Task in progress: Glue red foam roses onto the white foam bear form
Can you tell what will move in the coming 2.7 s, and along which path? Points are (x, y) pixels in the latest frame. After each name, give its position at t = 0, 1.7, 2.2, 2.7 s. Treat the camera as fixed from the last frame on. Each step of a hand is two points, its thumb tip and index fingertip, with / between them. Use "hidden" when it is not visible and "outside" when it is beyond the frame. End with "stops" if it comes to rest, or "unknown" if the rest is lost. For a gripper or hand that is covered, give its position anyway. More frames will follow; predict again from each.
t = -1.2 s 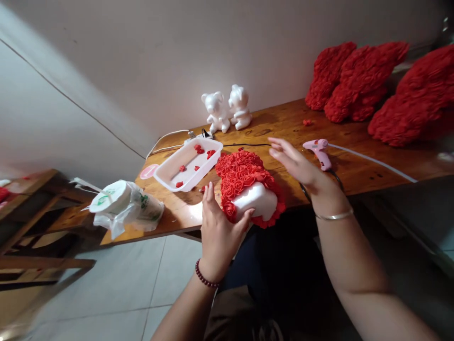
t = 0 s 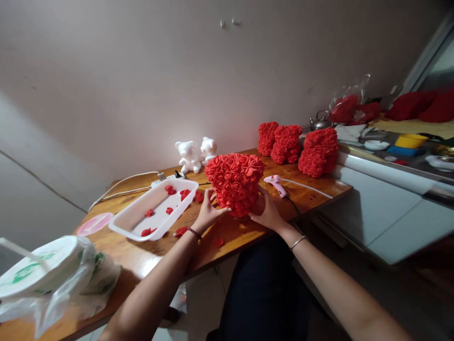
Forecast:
red rose-covered foam bear: (236, 183) (237, 204) (240, 197) (242, 191)
right hand: (248, 213)/(256, 188) (259, 209)/(257, 194) (254, 208)/(259, 186) (247, 209)/(254, 187)

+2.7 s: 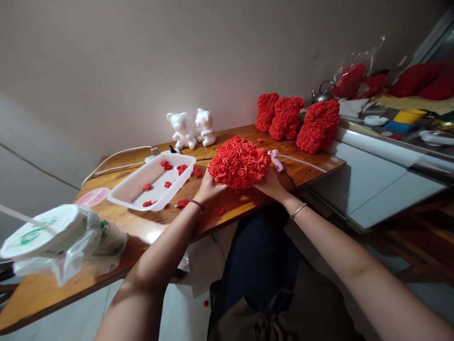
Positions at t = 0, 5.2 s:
red rose-covered foam bear: (239, 164) (252, 162)

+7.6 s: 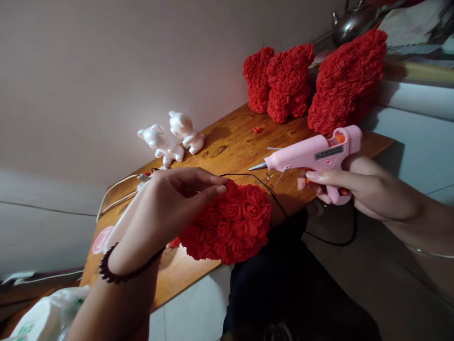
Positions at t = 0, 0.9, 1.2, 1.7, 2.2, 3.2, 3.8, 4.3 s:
pink hot glue gun: (318, 157) (301, 162) (299, 164) (301, 165) (305, 167) (306, 173) (291, 169) (292, 175)
left hand: (225, 189)/(221, 188) (229, 193)/(230, 194) (229, 194)/(234, 194) (217, 194)/(229, 199) (218, 195)/(233, 195) (194, 242)/(156, 211) (236, 252)/(212, 212) (236, 252)/(195, 217)
right hand: (304, 174)/(307, 187) (290, 169)/(288, 172) (288, 173)/(286, 176) (290, 173)/(287, 178) (294, 175)/(290, 179) (295, 179)/(293, 177) (284, 170)/(285, 169) (284, 174)/(285, 174)

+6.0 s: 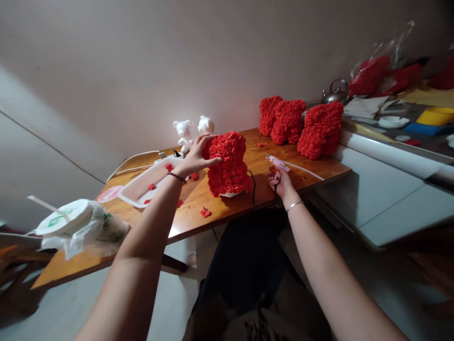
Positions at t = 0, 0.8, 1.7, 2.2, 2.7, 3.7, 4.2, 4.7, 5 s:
red rose-covered foam bear: (227, 165) (214, 159) (215, 161) (217, 164) (217, 162) (214, 162) stops
pink hot glue gun: (277, 166) (269, 169) (254, 169) stops
left hand: (222, 162)/(218, 139) (200, 152)/(197, 144) (201, 156)/(198, 142) (204, 161)/(201, 147) (206, 161)/(201, 147) (204, 157)/(198, 151) stops
right hand: (273, 167)/(274, 167) (263, 171)/(265, 174) (229, 192)/(227, 184) (228, 195)/(223, 193) (225, 187)/(226, 186) (221, 179)/(225, 150) (222, 180)/(224, 152) (221, 177)/(223, 151) (221, 172)/(223, 152)

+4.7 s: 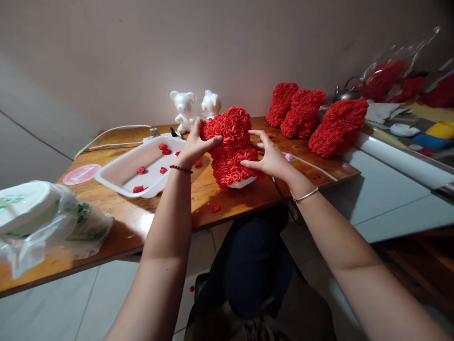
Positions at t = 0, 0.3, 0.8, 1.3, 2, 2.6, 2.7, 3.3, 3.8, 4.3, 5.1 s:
right hand: (242, 165)/(246, 134) (242, 160)/(245, 135) (241, 162)/(245, 133) (244, 172)/(240, 172) (238, 179)/(236, 174) (242, 174)/(240, 175) (243, 175)/(241, 175) (251, 172)/(250, 169) (249, 172)/(247, 173) (246, 174)/(245, 174) (259, 169)/(257, 167)

